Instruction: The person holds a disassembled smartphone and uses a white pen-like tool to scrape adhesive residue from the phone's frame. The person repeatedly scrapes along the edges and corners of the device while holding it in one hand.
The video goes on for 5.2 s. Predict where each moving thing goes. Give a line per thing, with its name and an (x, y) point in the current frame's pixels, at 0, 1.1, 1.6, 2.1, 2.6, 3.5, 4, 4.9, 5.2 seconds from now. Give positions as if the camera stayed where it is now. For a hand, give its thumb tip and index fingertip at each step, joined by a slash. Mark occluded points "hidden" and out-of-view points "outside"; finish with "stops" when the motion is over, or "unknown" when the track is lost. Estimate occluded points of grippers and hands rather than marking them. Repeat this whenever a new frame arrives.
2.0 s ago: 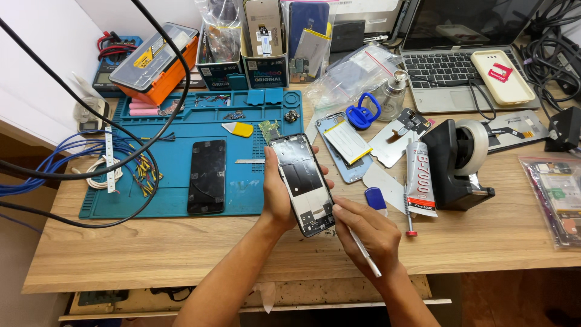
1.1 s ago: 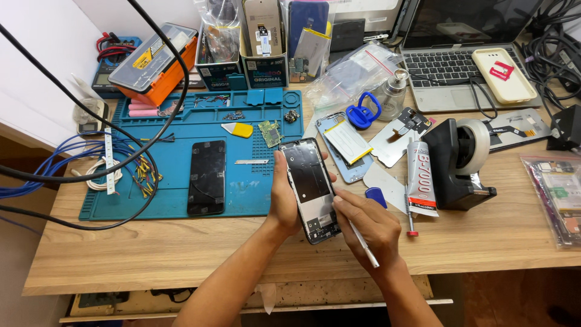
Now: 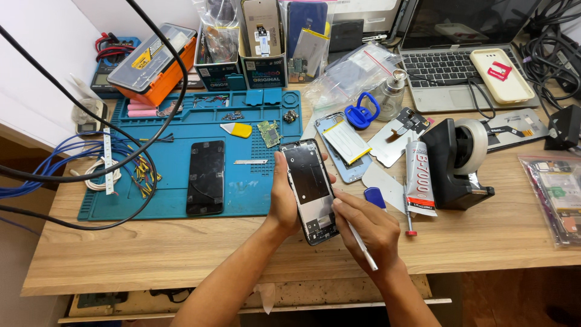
white pen-like scraping tool: (357, 238) (360, 245) (359, 247) (359, 248) (363, 252) (358, 242) (355, 238) (353, 235) (353, 230)
right hand: (340, 213)/(335, 208) (336, 216)/(337, 213) (338, 219)/(335, 216) (339, 221)/(336, 218) (341, 223)/(339, 222) (340, 219)/(336, 213) (339, 214)/(335, 210) (337, 211)/(332, 206) (336, 207)/(333, 201)

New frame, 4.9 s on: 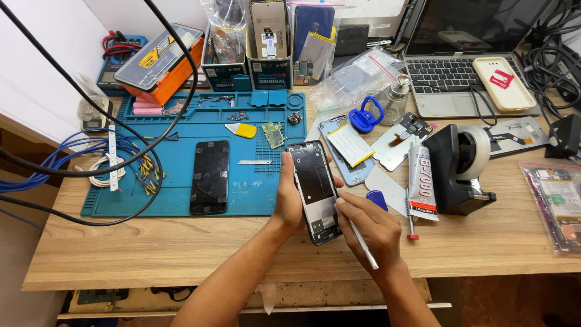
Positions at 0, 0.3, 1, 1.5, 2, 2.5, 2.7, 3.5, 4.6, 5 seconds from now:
disassembled smartphone frame: (315, 193) (318, 196) (319, 196) (321, 196) (326, 202) (331, 209) (331, 209) (313, 189) (315, 193) (310, 187)
white pen-like scraping tool: (358, 236) (358, 232) (357, 229) (360, 226) (361, 216) (362, 209) (364, 208) (366, 191) (363, 189) (378, 191)
left hand: (283, 158)/(332, 164) (286, 161)/(336, 168) (288, 162)/(336, 166) (290, 163)/(337, 167) (296, 174)/(342, 171) (306, 176)/(347, 166) (307, 177)/(345, 165) (281, 154)/(332, 155) (292, 158)/(334, 164) (283, 156)/(321, 163)
right hand: (342, 213)/(338, 207) (341, 208)/(338, 202) (339, 203)/(337, 200) (342, 202)/(340, 197) (339, 187)/(339, 189) (343, 179)/(344, 180) (345, 180)/(344, 180) (344, 190)/(340, 190) (353, 191)/(349, 202) (359, 192)/(355, 207)

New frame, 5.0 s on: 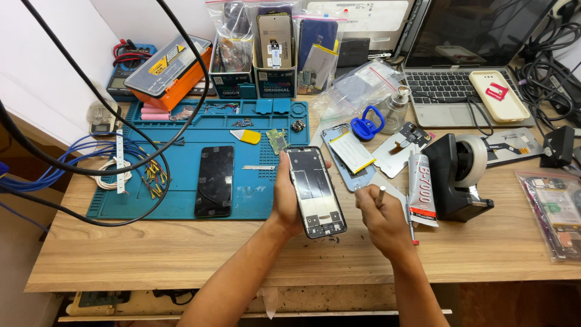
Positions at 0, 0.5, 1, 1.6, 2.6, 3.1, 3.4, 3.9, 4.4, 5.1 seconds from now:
disassembled smartphone frame: (314, 192) (322, 200) (322, 200) (314, 190) (309, 188) (311, 191) (314, 191) (316, 195) (313, 191) (311, 191)
white pen-like scraping tool: (380, 196) (352, 196) (367, 189) (415, 215) (370, 240) (372, 245) (376, 247) (375, 237) (384, 248) (375, 254)
left hand: (289, 161)/(326, 168) (298, 162)/(343, 168) (303, 163)/(341, 175) (276, 159)/(330, 168) (271, 159)/(321, 163) (274, 160)/(326, 165) (278, 160)/(327, 166) (281, 161)/(333, 170) (277, 159)/(326, 167) (274, 159)/(323, 164)
right hand: (362, 197)/(358, 212) (344, 198)/(342, 207) (358, 192)/(357, 204) (427, 204)/(377, 206) (348, 222)/(344, 215) (350, 224)/(347, 218) (355, 227)/(350, 221) (354, 220)/(350, 213) (359, 230)/(355, 229) (355, 232)/(349, 227)

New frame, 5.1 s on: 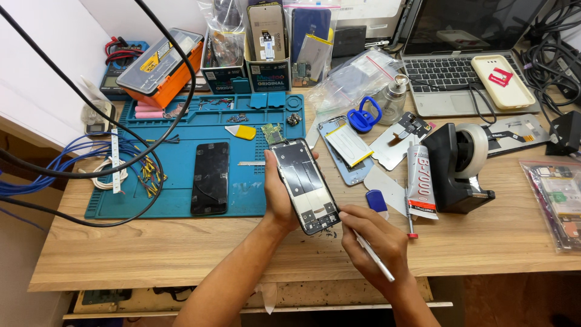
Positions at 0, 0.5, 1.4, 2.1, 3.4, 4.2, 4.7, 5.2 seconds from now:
disassembled smartphone frame: (305, 186) (307, 187) (311, 192) (315, 194) (319, 199) (317, 197) (323, 203) (322, 202)
white pen-like scraping tool: (369, 250) (368, 251) (361, 238) (361, 233) (365, 218) (363, 218) (360, 208) (370, 211)
left hand: (266, 155)/(317, 158) (269, 156)/(320, 161) (277, 159)/(327, 166) (282, 160)/(330, 169) (287, 165)/(336, 173) (284, 162)/(334, 171) (298, 167)/(342, 166) (292, 168)/(338, 170)
right hand: (350, 228)/(343, 223) (349, 229)/(344, 221) (342, 215)/(338, 211) (343, 210)/(341, 203) (344, 198)/(344, 189) (344, 197)/(341, 192) (340, 184)/(337, 178) (348, 191)/(345, 191)

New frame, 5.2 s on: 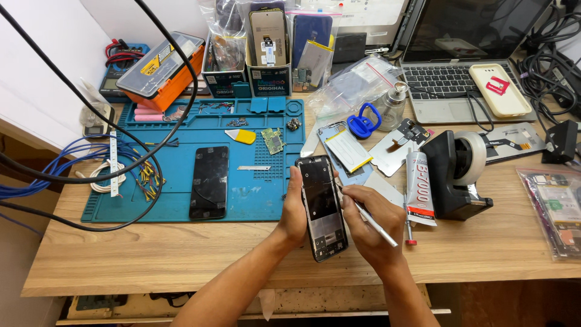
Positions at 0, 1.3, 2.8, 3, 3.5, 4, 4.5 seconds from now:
disassembled smartphone frame: (321, 208) (305, 193) (314, 199) (312, 199) (316, 203) stops
white pen-like scraping tool: (369, 218) (373, 251) (356, 240) (355, 238) (355, 231) stops
left hand: (292, 174)/(337, 177) (266, 163)/(316, 164) (281, 165)/(329, 173) (279, 165)/(328, 172) (285, 168)/(334, 178) stops
right hand: (348, 198)/(345, 197) (350, 231)/(344, 228) (340, 218)/(336, 210) (340, 215)/(335, 208) (339, 207)/(336, 199) stops

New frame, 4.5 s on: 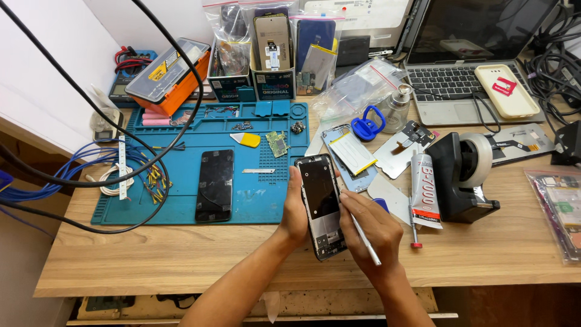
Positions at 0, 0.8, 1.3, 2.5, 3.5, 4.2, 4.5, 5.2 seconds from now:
disassembled smartphone frame: (321, 206) (327, 210) (320, 206) (331, 216) (329, 223) (333, 225) (331, 222) (314, 207)
white pen-like scraping tool: (360, 233) (366, 224) (373, 242) (371, 215) (396, 206) (390, 211) (387, 217) (377, 238)
left hand: (291, 172)/(340, 180) (299, 176)/(346, 183) (289, 172)/(336, 177) (303, 178)/(352, 182) (307, 176)/(359, 197) (312, 191)/(355, 200) (307, 194)/(350, 191) (282, 176)/(332, 175)
right hand: (344, 210)/(342, 201) (349, 200)/(346, 192) (353, 220)/(346, 215) (352, 193)/(349, 185) (364, 194)/(361, 185) (366, 193)/(360, 191) (360, 199)/(354, 197) (352, 222)/(344, 216)

